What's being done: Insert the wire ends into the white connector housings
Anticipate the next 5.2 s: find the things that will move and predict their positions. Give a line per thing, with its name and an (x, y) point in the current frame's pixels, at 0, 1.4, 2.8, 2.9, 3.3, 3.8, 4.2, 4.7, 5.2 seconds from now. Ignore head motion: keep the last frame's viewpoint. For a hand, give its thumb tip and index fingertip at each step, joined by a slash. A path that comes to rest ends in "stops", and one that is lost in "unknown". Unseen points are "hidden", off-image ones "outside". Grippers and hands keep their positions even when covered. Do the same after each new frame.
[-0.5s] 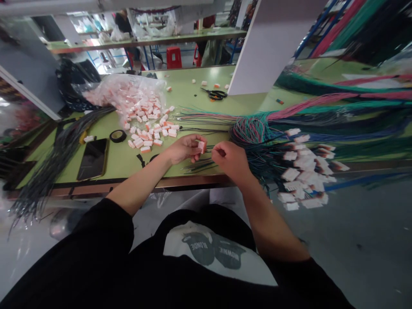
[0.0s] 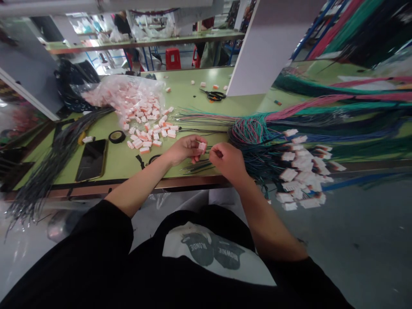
white connector housing: (202, 148) (195, 162) (197, 145) (197, 145) (198, 146) (198, 147) (200, 145) (199, 149) (204, 169)
left hand: (206, 153)/(205, 143) (196, 168)/(198, 162) (200, 150)/(200, 142) (200, 150)/(200, 142) (201, 152)/(202, 143) (202, 152)/(201, 144) (204, 150)/(202, 143) (202, 155)/(202, 147) (202, 174)/(207, 169)
right hand: (213, 153)/(210, 156) (213, 146)/(213, 148) (209, 142)/(209, 145) (210, 144)/(209, 147) (212, 148)/(210, 151) (210, 150)/(209, 154) (206, 149)/(204, 151) (204, 152)/(204, 157) (199, 134)/(197, 136)

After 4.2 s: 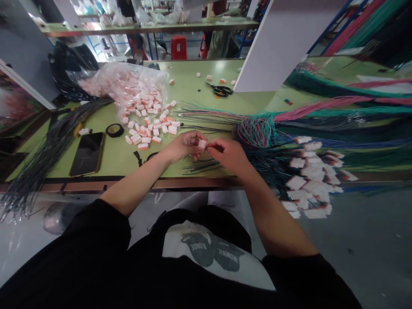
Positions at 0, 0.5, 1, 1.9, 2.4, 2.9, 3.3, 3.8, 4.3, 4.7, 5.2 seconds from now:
white connector housing: (202, 144) (201, 148) (204, 170) (201, 145) (201, 145) (202, 149) (201, 151) (202, 151) (203, 151) (201, 147) (196, 138)
dark wire: hidden hidden (193, 135) (210, 145) (210, 147) (207, 151) hidden hidden hidden hidden hidden
gray wire: hidden hidden hidden hidden hidden hidden (208, 117) (199, 117) (199, 117) (207, 101) (205, 132)
left hand: (206, 150)/(204, 142) (203, 155)/(203, 146) (202, 176)/(208, 170) (206, 151)/(204, 142) (206, 151)/(203, 143) (206, 155)/(206, 147) (205, 158)/(204, 150) (205, 157)/(206, 149) (207, 158)/(207, 150) (206, 152)/(203, 145) (201, 143)/(199, 134)
right hand: (208, 149)/(205, 151) (206, 151)/(206, 157) (201, 132)/(199, 134) (216, 146)/(215, 149) (216, 148)/(216, 151) (208, 152)/(206, 155) (217, 121)/(214, 124) (204, 121)/(204, 123) (205, 120)/(204, 123) (211, 108)/(207, 105) (208, 134)/(205, 135)

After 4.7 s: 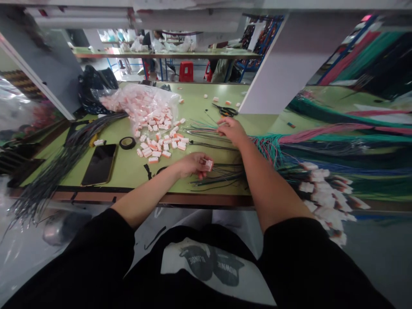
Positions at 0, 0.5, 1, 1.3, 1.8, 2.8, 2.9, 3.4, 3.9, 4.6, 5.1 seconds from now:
white connector housing: (209, 165) (205, 155) stops
gray wire: (215, 122) (214, 151) (217, 158) (215, 158) (215, 158) (212, 159) (212, 159) hidden hidden hidden hidden
green wire: hidden hidden hidden hidden hidden hidden hidden (222, 128) (221, 124) (218, 152) (217, 157)
left hand: (214, 170)/(211, 162) (209, 161)/(207, 152) (207, 161)/(207, 152) stops
right hand: (218, 128)/(215, 125) (216, 153)/(213, 154) (223, 156)/(221, 159) (221, 157)/(218, 158) (221, 157)/(219, 161) (215, 160)/(213, 164) (214, 159)/(211, 164) (227, 128)/(225, 132) (224, 128)/(221, 127) (222, 155)/(220, 158) (222, 158)/(220, 161)

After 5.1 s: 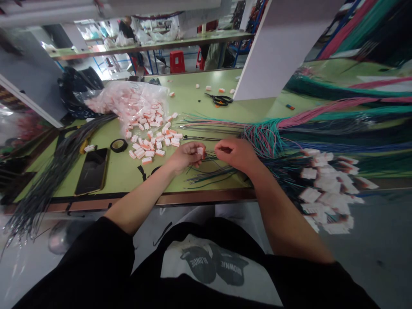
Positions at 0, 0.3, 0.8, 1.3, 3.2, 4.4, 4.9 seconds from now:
green wire: hidden hidden hidden hidden (218, 121) (217, 119) (206, 140)
right hand: (217, 151)/(215, 154) (214, 152)/(212, 155) (210, 152)/(209, 157) (210, 152)/(208, 156) (223, 122)/(221, 121) (220, 120)/(219, 122) (209, 141)/(207, 143)

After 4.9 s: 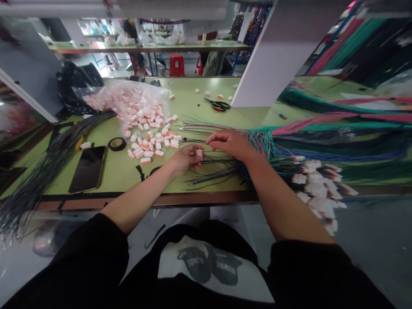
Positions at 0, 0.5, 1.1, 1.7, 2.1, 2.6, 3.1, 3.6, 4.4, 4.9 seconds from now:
green wire: (206, 142) (210, 152) (208, 154) (207, 155) (206, 155) (205, 154) hidden hidden hidden hidden
pink wire: hidden hidden hidden hidden hidden hidden (230, 113) (227, 119) (211, 143) (206, 149)
right hand: (209, 144)/(206, 145) (215, 150)/(212, 152) (212, 153)/(209, 155) (209, 155)/(208, 157) (205, 156)/(205, 157) (202, 153)/(203, 155) (233, 110)/(231, 113) (231, 117)/(229, 117) (214, 145)/(210, 145) (209, 149)/(207, 151)

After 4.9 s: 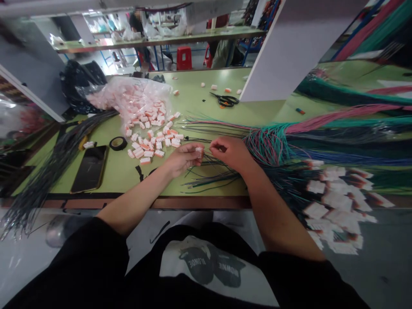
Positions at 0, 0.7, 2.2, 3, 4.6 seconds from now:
white connector housing: (200, 151) (198, 152) (203, 143) (228, 127) hidden
black tape roll: (154, 173) (154, 173) (154, 173) (154, 173) (225, 129)
left hand: (204, 153)/(202, 148) (204, 153)/(204, 149) (208, 141)/(207, 139) (232, 140)/(234, 145) (231, 145)/(232, 146)
right hand: (211, 149)/(209, 152) (209, 150)/(207, 154) (214, 154)/(216, 160) (240, 139)/(238, 131) (223, 141)/(217, 138)

